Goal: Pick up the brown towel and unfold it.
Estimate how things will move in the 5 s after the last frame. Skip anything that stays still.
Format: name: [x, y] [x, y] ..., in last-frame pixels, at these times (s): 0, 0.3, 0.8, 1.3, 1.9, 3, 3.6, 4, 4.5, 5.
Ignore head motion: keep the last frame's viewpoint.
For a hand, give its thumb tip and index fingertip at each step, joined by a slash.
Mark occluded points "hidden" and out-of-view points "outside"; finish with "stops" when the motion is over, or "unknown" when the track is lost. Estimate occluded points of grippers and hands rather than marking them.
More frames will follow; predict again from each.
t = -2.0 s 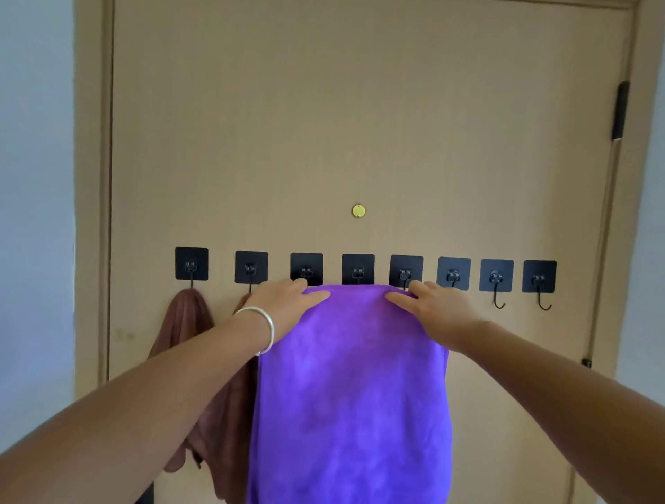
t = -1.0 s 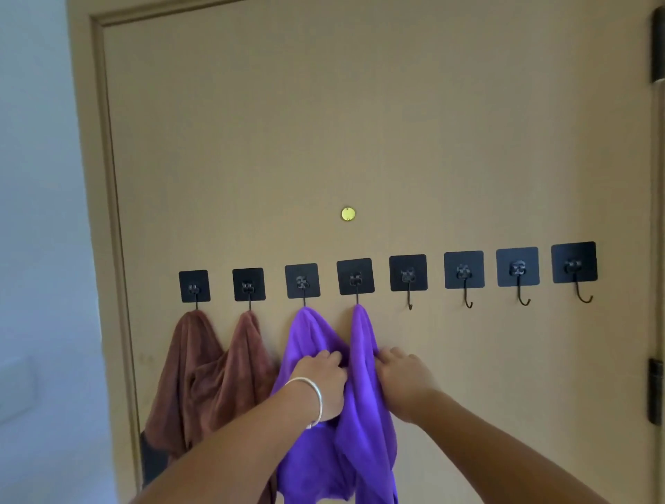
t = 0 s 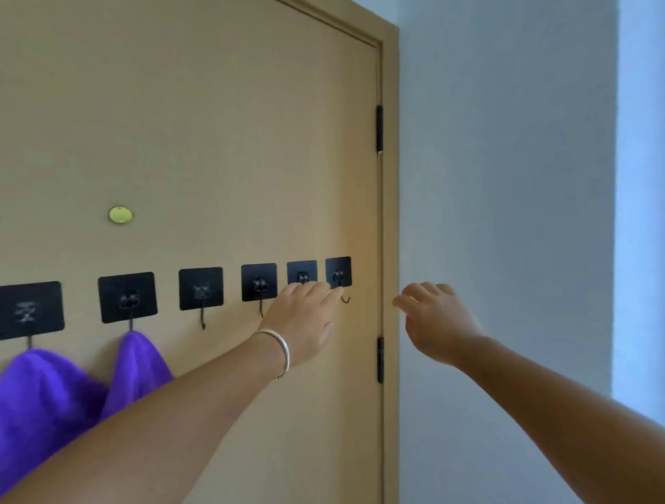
left hand: [330, 318]/[340, 286] [412, 329]/[415, 283] outside unknown
right hand: [411, 316]/[394, 305] [527, 347]/[499, 326] outside unknown

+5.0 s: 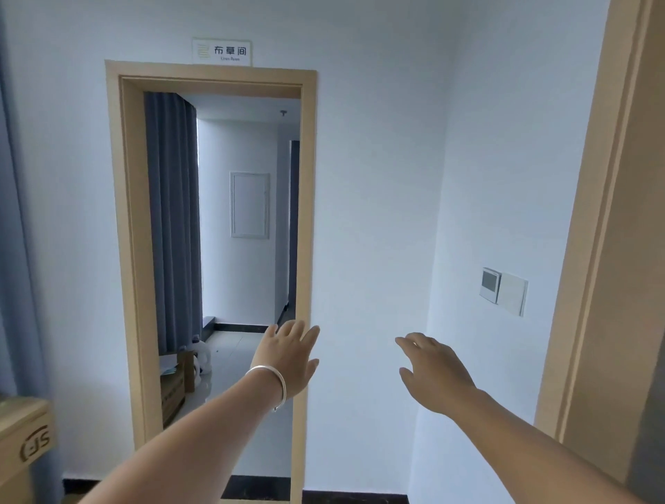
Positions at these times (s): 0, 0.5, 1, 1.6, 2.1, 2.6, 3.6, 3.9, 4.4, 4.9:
left hand: [317, 355]/[315, 324] [317, 324]/[313, 302] [292, 346]/[282, 325] [193, 384]/[179, 370] [99, 447]/[74, 442] outside outside outside outside outside
right hand: [402, 362]/[397, 334] [367, 323]/[363, 305] [336, 335]/[331, 324] [242, 358]/[235, 349] [151, 401]/[138, 396] [87, 465]/[62, 472] outside outside outside outside

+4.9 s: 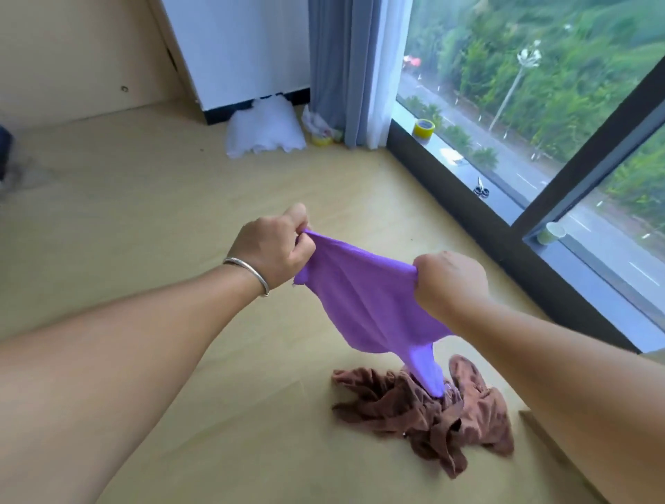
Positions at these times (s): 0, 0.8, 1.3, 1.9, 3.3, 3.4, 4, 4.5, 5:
purple towel: [379, 301] [80, 469] [122, 483] [45, 367] [165, 449] [168, 443] [206, 418] [199, 386] [195, 396]
left hand: [303, 236]/[303, 232] outside outside outside/[18, 367] outside [141, 477]/[139, 481] [200, 419]/[197, 401] [182, 377]/[176, 363] [196, 454]/[190, 429]
right hand: [433, 278]/[428, 284] [246, 450]/[240, 451] outside/[226, 497] [202, 281]/[203, 287] [267, 435]/[270, 442] [256, 407]/[259, 412] [239, 392]/[234, 378] [222, 354]/[219, 336] [254, 420]/[246, 394]

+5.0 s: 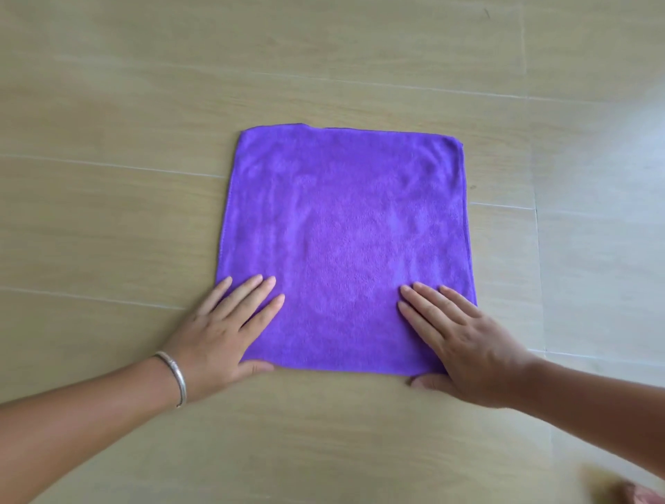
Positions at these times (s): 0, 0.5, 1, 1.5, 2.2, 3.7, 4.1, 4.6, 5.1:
left hand: [269, 360]/[273, 300] [189, 323]/[221, 251] unknown
right hand: [410, 373]/[407, 304] [532, 344]/[541, 301] unknown

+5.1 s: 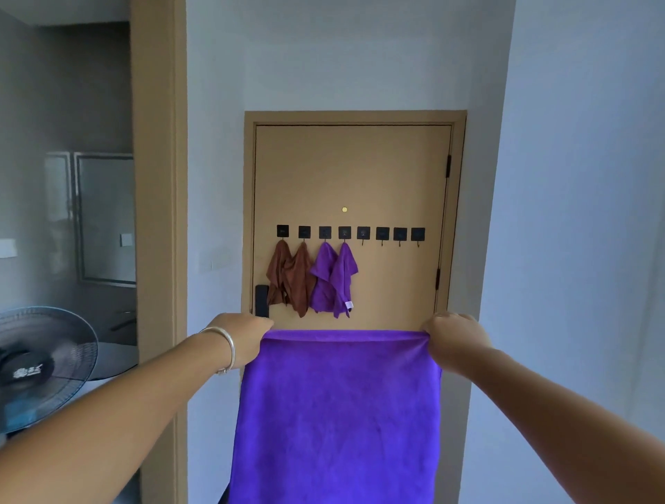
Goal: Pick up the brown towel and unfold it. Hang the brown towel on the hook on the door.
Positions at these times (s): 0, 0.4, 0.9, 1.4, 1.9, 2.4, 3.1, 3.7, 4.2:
purple towel: [341, 418] [325, 346] [339, 325] [354, 288] [351, 281] [349, 265] [357, 264] [366, 270] [361, 269]
left hand: [247, 332]/[257, 340] [267, 299]/[273, 305] [289, 283]/[295, 289] [318, 262]/[327, 266] [329, 254]/[327, 259] [333, 247]/[338, 246] [346, 248]/[350, 247] [362, 264]/[358, 265] [372, 238]/[373, 237]
right hand: [441, 330]/[427, 338] [411, 302]/[400, 310] [402, 286]/[395, 293] [406, 269]/[390, 270] [380, 261]/[379, 263] [375, 249]/[374, 248] [372, 252]/[368, 246] [371, 262]/[369, 261] [395, 253]/[396, 253]

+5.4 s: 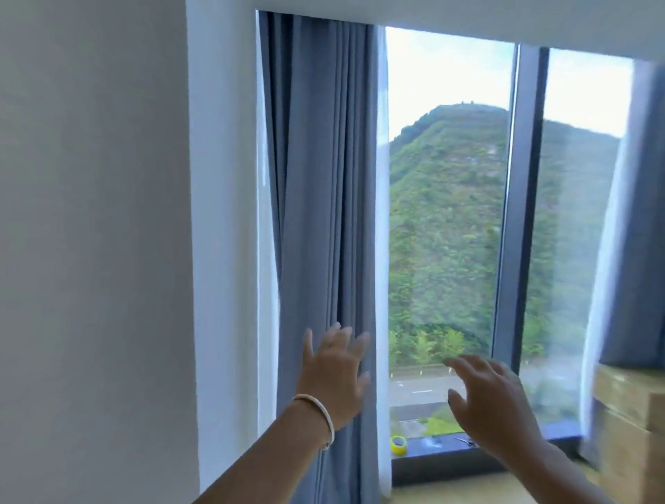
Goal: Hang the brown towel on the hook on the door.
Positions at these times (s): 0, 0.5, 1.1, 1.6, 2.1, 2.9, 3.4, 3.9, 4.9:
left hand: [367, 366]/[365, 326] outside unknown
right hand: [454, 407]/[447, 374] outside unknown

